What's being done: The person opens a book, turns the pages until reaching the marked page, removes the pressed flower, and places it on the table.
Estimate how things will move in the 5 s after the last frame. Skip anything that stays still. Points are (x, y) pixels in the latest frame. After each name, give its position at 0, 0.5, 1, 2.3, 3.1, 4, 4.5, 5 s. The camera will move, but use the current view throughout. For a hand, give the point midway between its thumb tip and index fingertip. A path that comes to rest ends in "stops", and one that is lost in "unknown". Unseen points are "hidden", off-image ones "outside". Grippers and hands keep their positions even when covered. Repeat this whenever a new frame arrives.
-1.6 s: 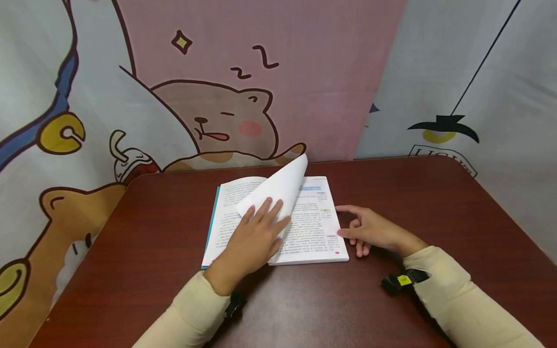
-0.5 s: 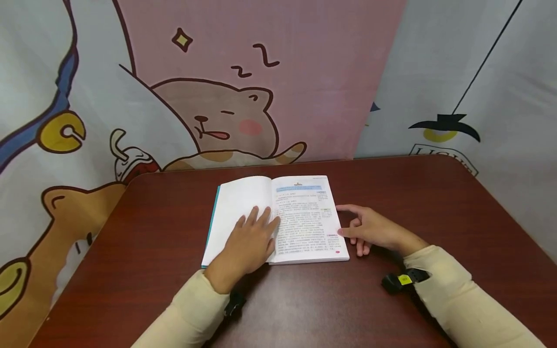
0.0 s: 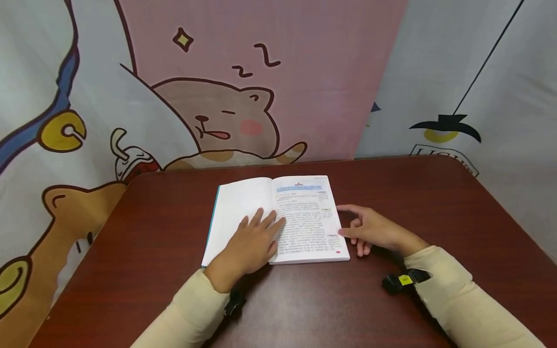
left hand: (287, 231) (301, 245) (301, 247) (302, 245) (303, 245) (308, 234) (306, 230) (303, 234)

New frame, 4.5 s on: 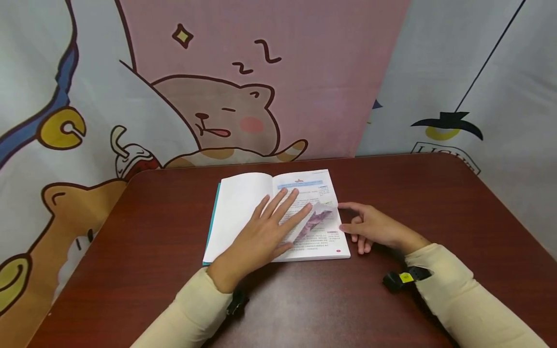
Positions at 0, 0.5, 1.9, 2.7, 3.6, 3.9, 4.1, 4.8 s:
left hand: (307, 228) (304, 233) (301, 231) (295, 231) (289, 230) (293, 231) (299, 236) (304, 245)

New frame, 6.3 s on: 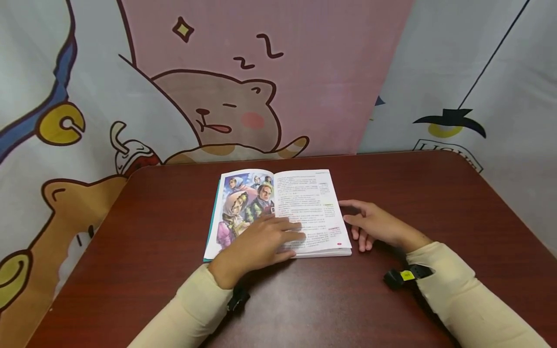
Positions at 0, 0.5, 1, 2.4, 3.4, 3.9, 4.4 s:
left hand: (306, 245) (310, 232) (311, 230) (303, 231) (295, 233) (293, 229) (288, 225)

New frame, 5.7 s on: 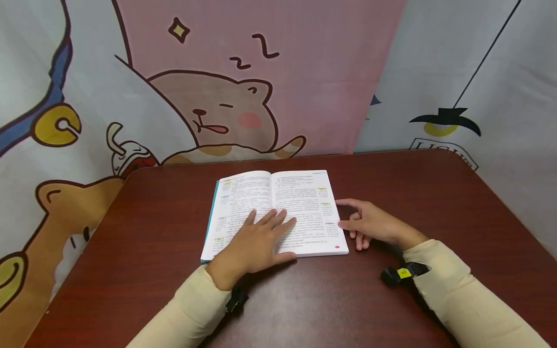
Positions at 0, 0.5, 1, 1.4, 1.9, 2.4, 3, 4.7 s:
left hand: (302, 237) (303, 240) (304, 239) (303, 239) (302, 240) (302, 238) (306, 226) (296, 230)

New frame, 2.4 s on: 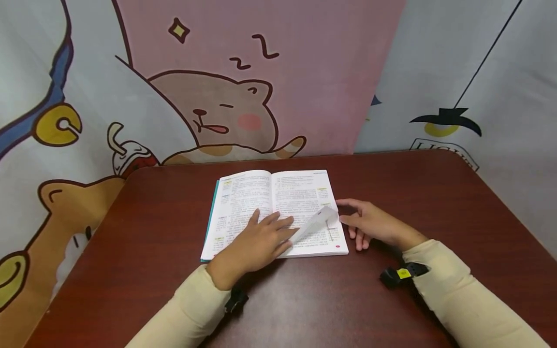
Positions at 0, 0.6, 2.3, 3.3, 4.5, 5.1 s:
left hand: (302, 238) (306, 226) (296, 230) (293, 226) stops

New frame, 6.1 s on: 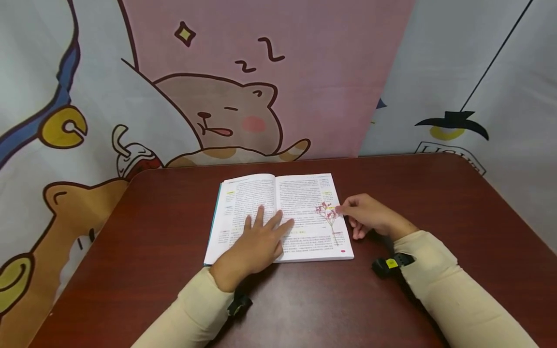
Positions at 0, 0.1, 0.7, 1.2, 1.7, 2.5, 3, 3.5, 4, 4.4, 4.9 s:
pink pressed flower sprig: (330, 218) (330, 218) (329, 218) (331, 218) (332, 217) (333, 217) (334, 217) (335, 216) (348, 209) (352, 209) (356, 210)
right hand: (346, 215) (346, 215) (345, 216) (346, 216) (346, 216) (346, 215) (347, 215) (349, 213) (361, 203) (367, 204) (371, 206)

